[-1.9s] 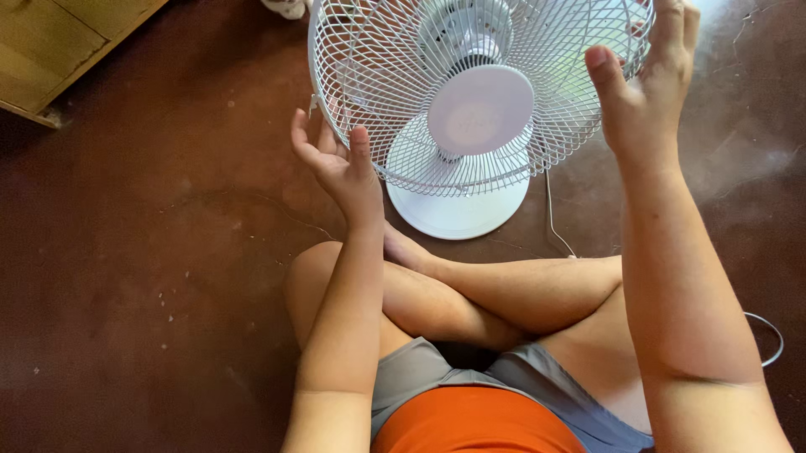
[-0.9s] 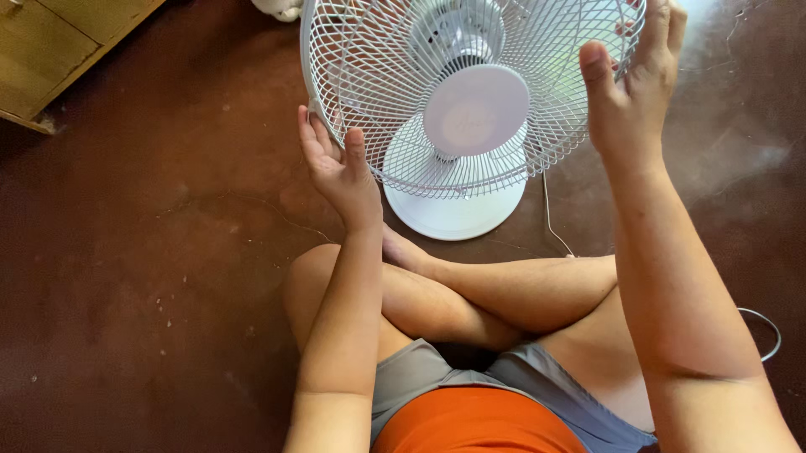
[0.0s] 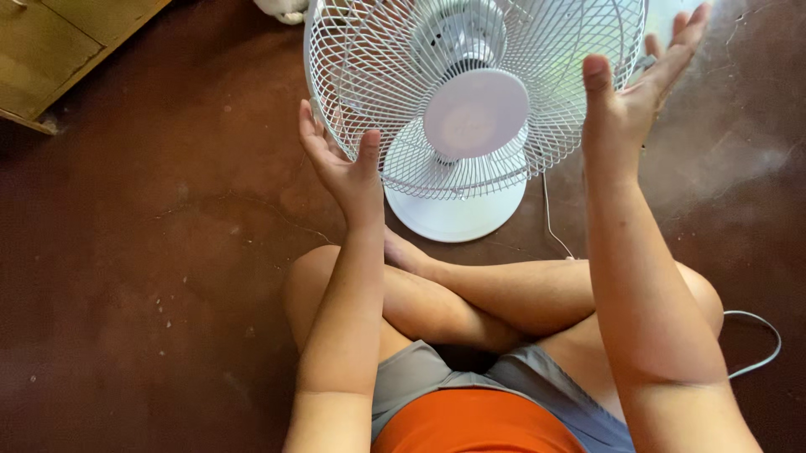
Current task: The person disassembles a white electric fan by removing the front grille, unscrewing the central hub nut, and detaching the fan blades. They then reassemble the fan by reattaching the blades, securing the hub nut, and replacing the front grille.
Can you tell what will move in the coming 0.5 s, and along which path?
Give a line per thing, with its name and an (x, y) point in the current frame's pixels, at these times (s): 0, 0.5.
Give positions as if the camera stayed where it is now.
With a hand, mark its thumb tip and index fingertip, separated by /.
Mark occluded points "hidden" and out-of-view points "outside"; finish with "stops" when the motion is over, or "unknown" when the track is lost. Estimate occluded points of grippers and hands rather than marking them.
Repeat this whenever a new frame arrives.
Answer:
right hand: (591, 72)/(697, 16) (605, 68)/(680, 20)

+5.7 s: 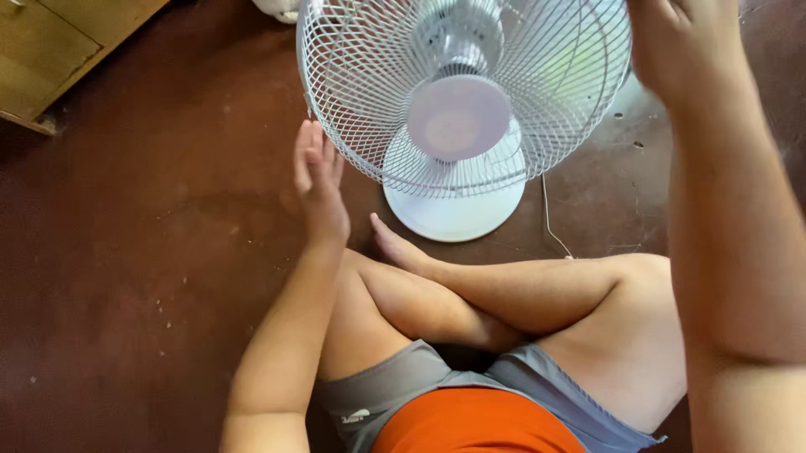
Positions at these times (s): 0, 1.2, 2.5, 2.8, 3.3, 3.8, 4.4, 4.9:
white wire front fan grille: (460, 111) (460, 110) (472, 104) stops
left hand: (304, 154)/(309, 126) (301, 105)/(312, 72) (327, 117)/(319, 80) (318, 120)/(306, 79) (306, 118)/(303, 87) (368, 181)/(360, 170) (475, 196)/(466, 217) (466, 196)/(461, 204)
right hand: outside (648, 63)/(607, 49) (649, 42)/(610, 52) stops

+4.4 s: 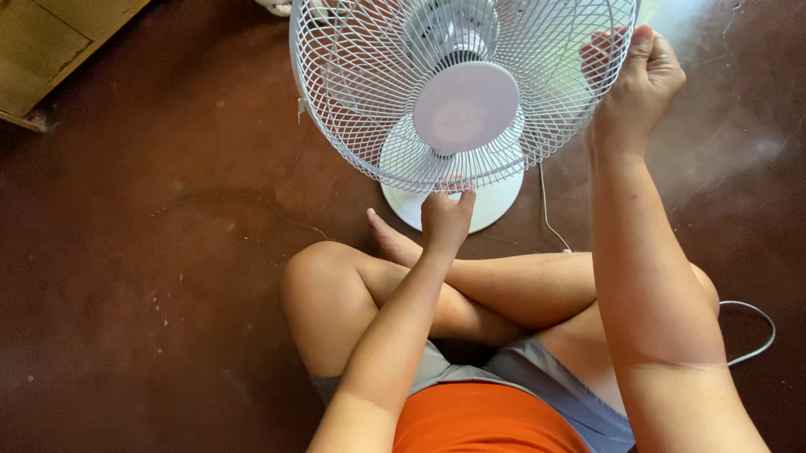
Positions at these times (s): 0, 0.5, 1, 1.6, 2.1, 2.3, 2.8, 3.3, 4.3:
white wire front fan grille: (466, 101) (469, 96) (466, 100) (466, 96) hidden (413, 279) (362, 231) (336, 174) (346, 156)
left hand: (472, 191)/(463, 213) (462, 191)/(457, 199) (300, 142)/(301, 124) (322, 107)/(292, 72) (288, 213)/(294, 157) (265, 234)/(295, 188) (272, 210)/(269, 167) (275, 199)/(266, 183) (304, 197)/(303, 200)
right hand: (646, 27)/(608, 40) (646, 31)/(611, 43) (646, 34)/(607, 49) (668, 37)/(626, 47) (686, 155)/(637, 158) (650, 237)/(576, 237) (484, 236)/(476, 218) (411, 187)/(402, 183) (398, 185)/(414, 162)

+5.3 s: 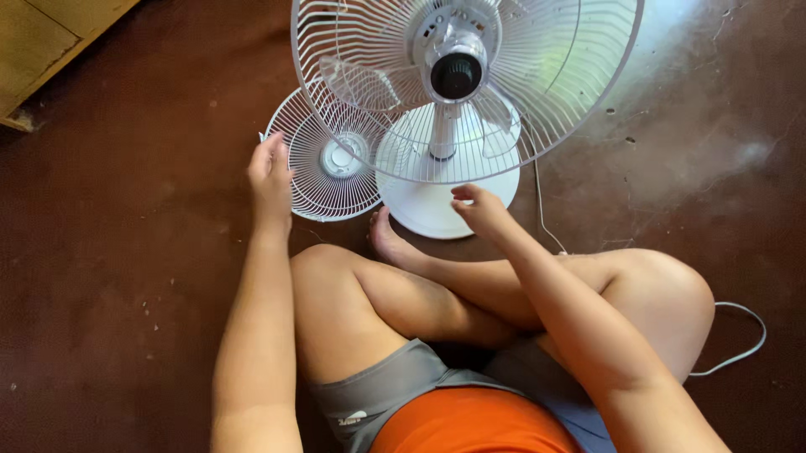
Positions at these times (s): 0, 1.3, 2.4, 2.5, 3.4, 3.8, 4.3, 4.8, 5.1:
left hand: (279, 143)/(281, 131) (379, 114)/(369, 115) (379, 103)/(377, 102) stops
right hand: (455, 205)/(456, 193) (466, 91)/(473, 53) (475, 98)/(474, 69) (476, 94)/(474, 70) (474, 91)/(486, 74) (454, 86)/(497, 69) (472, 91)/(495, 72) (468, 97)/(470, 66) (475, 90)/(492, 75)

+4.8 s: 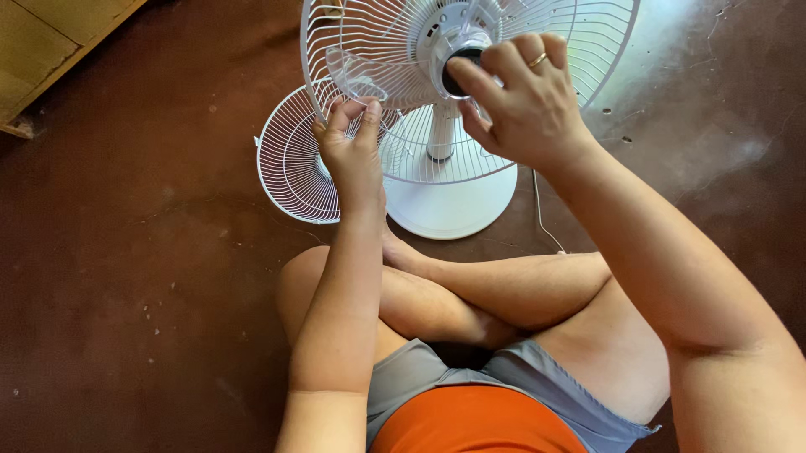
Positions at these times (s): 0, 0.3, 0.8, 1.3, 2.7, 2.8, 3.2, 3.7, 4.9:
black round hub nut: (465, 72) (465, 71) (463, 73) (465, 70) (443, 248) (452, 234) (472, 195) stops
right hand: (465, 98)/(467, 68) (471, 92)/(488, 77) (461, 97)/(481, 68) (467, 84)/(495, 81) (457, 263)/(452, 245) (461, 248)/(459, 232) (483, 194)/(479, 191) (476, 202)/(478, 188) (457, 78)/(468, 48)

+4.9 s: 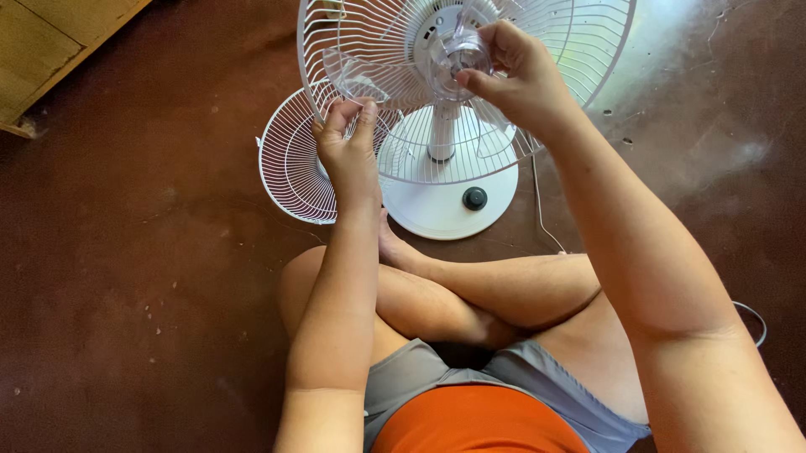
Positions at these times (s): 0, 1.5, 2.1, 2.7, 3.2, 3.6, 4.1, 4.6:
clear plastic fan blades: (462, 65) (514, 147) (491, 273) (454, 202) (438, 200) stops
left hand: (372, 106)/(373, 110) (342, 125)/(356, 89) (347, 129)/(350, 92) (349, 127)/(351, 89) (352, 127)/(359, 90) (352, 127)/(358, 94) (354, 127)/(356, 90) (351, 139)/(341, 88)
right hand: (458, 79)/(468, 50) (528, 151)/(525, 133) (494, 263)/(488, 263) (460, 195)/(462, 203) (446, 196)/(451, 199) (448, 189)/(460, 194) (450, 190)/(469, 186) (463, 163)/(483, 147)

